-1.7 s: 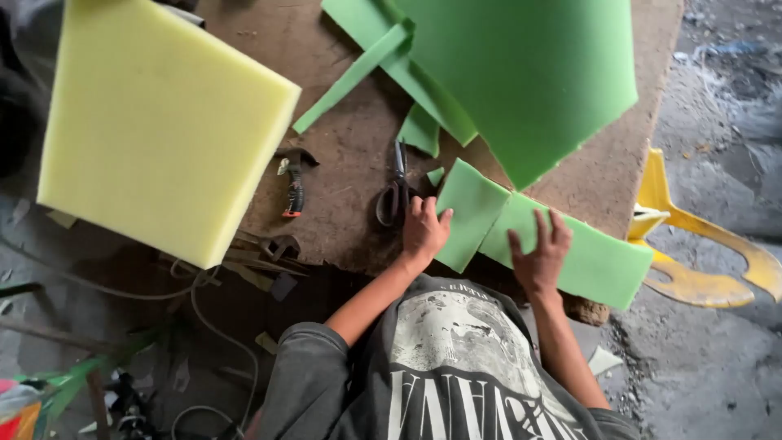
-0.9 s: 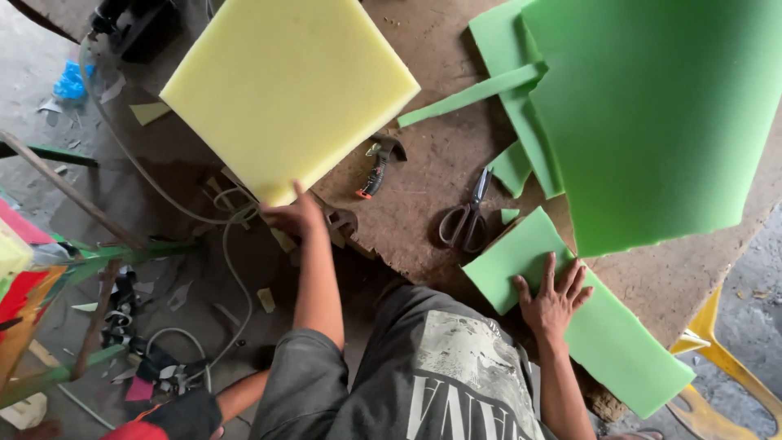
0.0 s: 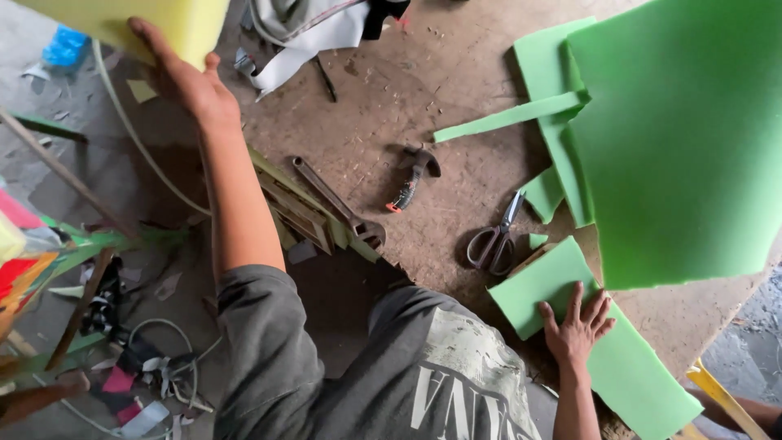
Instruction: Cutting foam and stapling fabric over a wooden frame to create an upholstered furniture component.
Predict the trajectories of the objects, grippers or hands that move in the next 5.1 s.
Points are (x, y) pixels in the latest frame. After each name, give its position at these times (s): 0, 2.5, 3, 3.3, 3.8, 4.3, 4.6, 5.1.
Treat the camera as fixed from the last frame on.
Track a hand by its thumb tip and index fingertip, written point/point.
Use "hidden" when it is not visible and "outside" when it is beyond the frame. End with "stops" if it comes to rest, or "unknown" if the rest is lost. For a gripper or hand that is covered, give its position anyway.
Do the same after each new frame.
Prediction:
thick yellow foam block: (147, 18) (239, 18) stops
pneumatic staple gun: hidden hidden hidden hidden (409, 273) (498, 297) (501, 294) (505, 297)
right hand: (544, 303)/(583, 281) (524, 282)/(570, 291) (509, 264)/(563, 268) (515, 273)/(563, 276) (492, 328)/(548, 293) (526, 319)/(563, 305) (571, 287)/(594, 284) (573, 290)/(579, 292)

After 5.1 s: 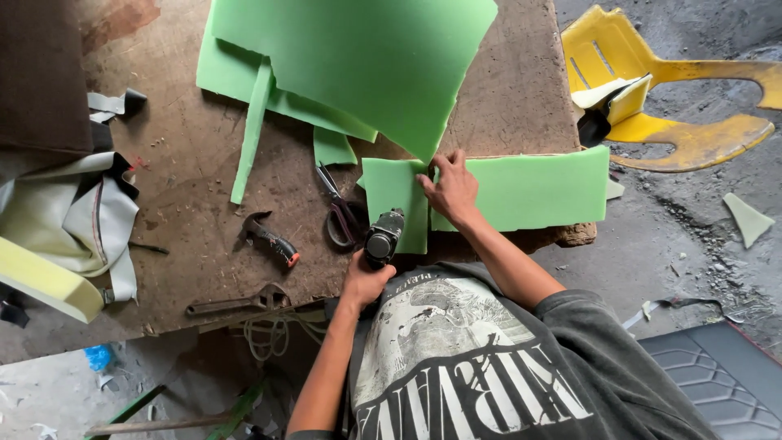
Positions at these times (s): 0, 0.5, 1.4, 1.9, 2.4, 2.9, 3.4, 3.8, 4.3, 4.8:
pneumatic staple gun: (384, 238) (389, 227) (515, 205) (565, 196) (451, 206) (455, 208) (459, 204) (341, 217) (251, 227) (251, 227)
short green foam piece: (396, 203) (396, 203) (396, 203) (396, 203) (396, 203) (396, 203) (396, 203) (396, 203) (400, 206) (393, 238)
long green foam piece: (520, 191) (520, 191) (501, 184) (500, 189) (517, 194) (517, 194) (517, 194) (517, 194) (523, 194) (505, 203)
wooden board: (460, 166) (460, 166) (460, 166) (460, 166) (460, 166) (460, 166) hidden hidden hidden (544, 163)
left hand: (391, 272)/(388, 264) (395, 260)/(394, 258) (518, 242)/(513, 229) (552, 230)/(547, 226) (459, 244)/(457, 234) (457, 245)/(454, 232) (453, 241)/(450, 230) (347, 248)/(340, 243) (341, 222)/(328, 214) (363, 229)/(336, 211)
right hand: (421, 177)/(430, 171) (426, 179)/(434, 169) (575, 191)/(585, 181) (585, 200)/(600, 176) (506, 198)/(530, 164) (485, 172)/(488, 162) (489, 168)/(491, 159) (478, 199)/(496, 173) (410, 192)/(423, 153) (399, 222)/(398, 185)

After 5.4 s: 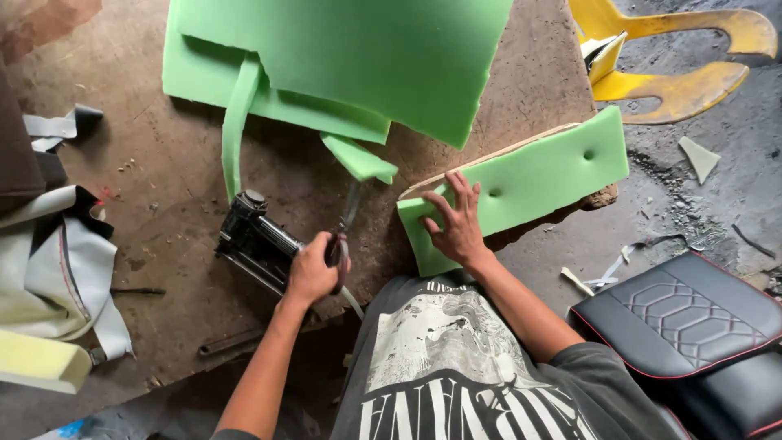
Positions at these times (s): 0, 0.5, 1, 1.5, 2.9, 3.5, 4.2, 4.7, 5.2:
dark-handled scissors: (342, 238) (374, 223) (383, 209) (360, 270) (400, 275) (424, 269) (377, 291) (387, 289) (566, 238)
short green foam piece: (430, 232) (424, 225) (428, 228) (437, 229) (450, 242) (442, 228) (443, 222) (443, 222) (438, 203)
wooden board: (495, 154) (505, 151) (509, 151) (511, 150) hidden hidden hidden hidden hidden
small rectangular green foam offcut: hidden hidden hidden hidden hidden (444, 258) (516, 263) (432, 233) (432, 233)
left hand: (353, 260)/(336, 241) (369, 245)/(363, 226) (379, 230)/(371, 220) (366, 299)/(358, 282) (391, 297)/(390, 282) (416, 289)/(409, 280) (377, 328)/(368, 308) (406, 289)/(399, 275) (574, 267)/(560, 243)
right hand: (421, 218)/(427, 193) (421, 219)/(430, 189) (420, 220)/(422, 195) (469, 242)/(495, 231) (451, 254)/(462, 240) (448, 251)/(460, 237) (525, 269)/(543, 251) (507, 226)/(527, 187) (602, 149)/(597, 138)

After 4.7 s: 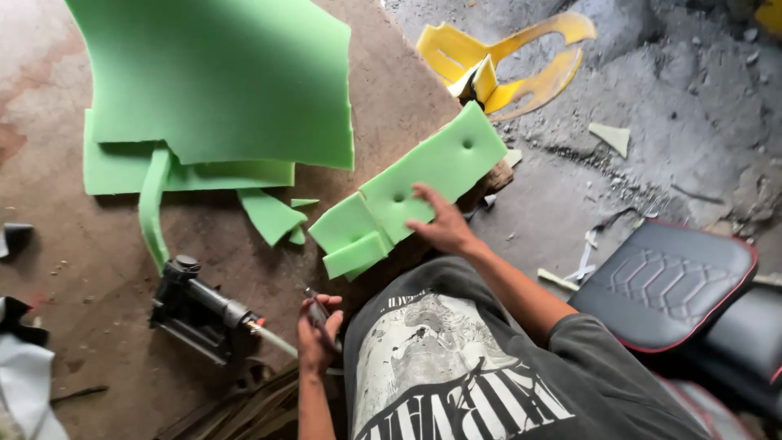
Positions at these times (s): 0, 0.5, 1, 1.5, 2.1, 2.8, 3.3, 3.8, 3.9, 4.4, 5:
dark-handled scissors: (318, 315) (462, 223) (462, 193) (496, 218) (524, 207) (516, 186) (515, 171) (498, 153) (500, 153) (447, 154) (426, 143)
short green foam piece: (347, 230) (347, 223) (352, 219) (351, 223) (352, 226) (352, 226) (352, 226) (352, 226) (352, 226) (352, 226) (326, 223)
left hand: (341, 312)/(331, 301) (483, 243)/(468, 227) (492, 211)/(472, 199) (516, 241)/(499, 239) (547, 211)/(533, 211) (537, 191)/(524, 193) (534, 173)/(529, 174) (520, 155)/(515, 161) (518, 153)/(514, 158) (454, 179)/(437, 166) (422, 159)/(414, 157)
right hand: (408, 223)/(416, 185) (478, 141)/(474, 134) (485, 150)/(478, 146) (495, 151)/(484, 106) (488, 146)/(475, 115) (495, 147)/(481, 101) (497, 149)/(474, 115) (510, 150)/(482, 117) (518, 149)/(488, 115) (501, 141)/(494, 130) (463, 141)/(464, 134)

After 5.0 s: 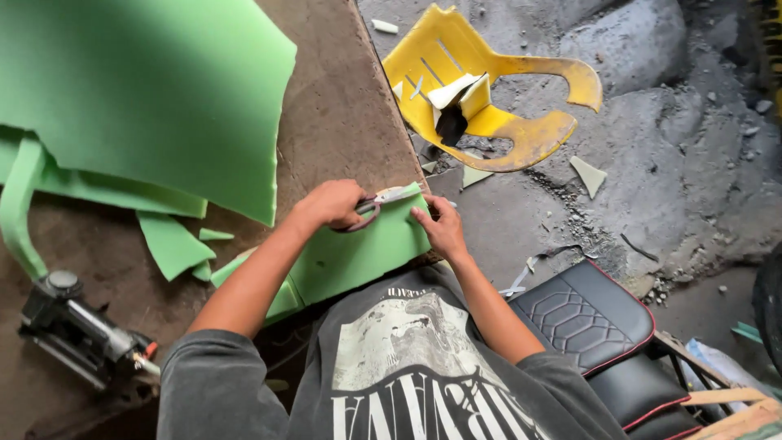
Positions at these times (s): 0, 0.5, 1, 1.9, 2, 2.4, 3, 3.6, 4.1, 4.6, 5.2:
dark-handled scissors: (373, 204) (327, 199) (228, 306) (234, 288) (258, 293) (167, 281) (84, 287) (96, 284) stops
short green foam piece: (238, 271) (256, 277) (270, 268) (284, 268) (284, 268) (284, 268) (284, 268) hidden hidden hidden hidden
long green foam piece: (358, 251) (366, 245) (363, 244) (318, 265) (318, 265) (318, 265) (318, 265) hidden hidden hidden hidden
wooden board: hidden (372, 197) hidden hidden hidden (218, 304) stops
large green foam sheet: (147, 92) (147, 92) (147, 92) outside outside (92, 126) stops
rectangular green foam sheet: (98, 186) (98, 186) (98, 186) (98, 186) (69, 161) (92, 156) (30, 268) (315, 281) (339, 247) (334, 249) (377, 217)
left hand: (362, 223)/(357, 211) (333, 231)/(314, 221) (260, 307)/(239, 319) (247, 304)/(235, 290) (263, 306)/(244, 292) (186, 297)/(163, 290) (124, 295)/(134, 279) (212, 321)/(219, 290) (254, 290)/(238, 286) (249, 291)/(235, 290) (282, 253)/(274, 252)
right hand: (413, 210)/(419, 198) (417, 202)/(423, 186) (414, 201)/(423, 171) (137, 109)/(170, 77) (165, 153)/(214, 116) (190, 147)/(233, 125) (186, 202)/(180, 187) (429, 216)/(435, 194) (434, 205)/(439, 188) (433, 202)/(432, 192) (466, 176)/(472, 174)

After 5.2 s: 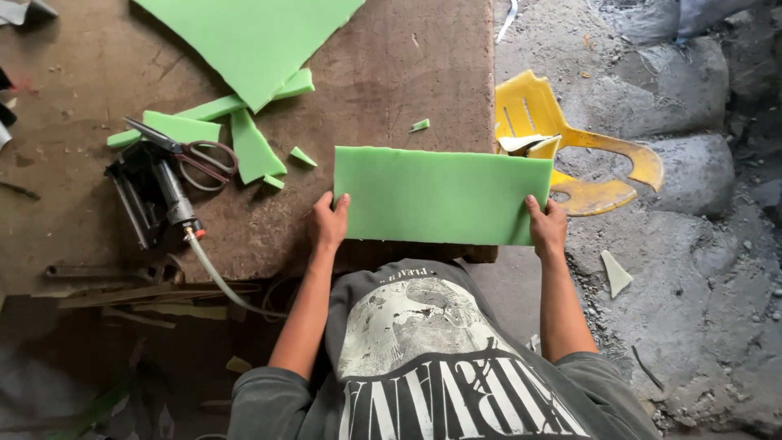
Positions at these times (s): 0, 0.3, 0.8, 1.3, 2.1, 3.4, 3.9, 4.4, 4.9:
rectangular green foam sheet: (440, 196) (447, 195) (456, 197) (450, 195) (447, 194) (448, 194) (448, 194) (448, 194) hidden
grey fabric cover with black backing: outside outside outside outside outside outside outside outside (392, 159)
left hand: (345, 197)/(334, 197) (348, 193)/(338, 189) (363, 152)/(347, 139) (370, 156)/(364, 136) (364, 182)/(346, 165) (50, 198)/(48, 189) outside outside (225, 226)/(245, 179)
right hand: (526, 195)/(529, 198) (539, 199)/(546, 200) (426, 163)/(434, 155) (430, 165)/(439, 138) (541, 186)/(557, 181) (387, 192)/(409, 159) (374, 205)/(410, 181) (81, 220)/(75, 103) (401, 90)/(414, 38)

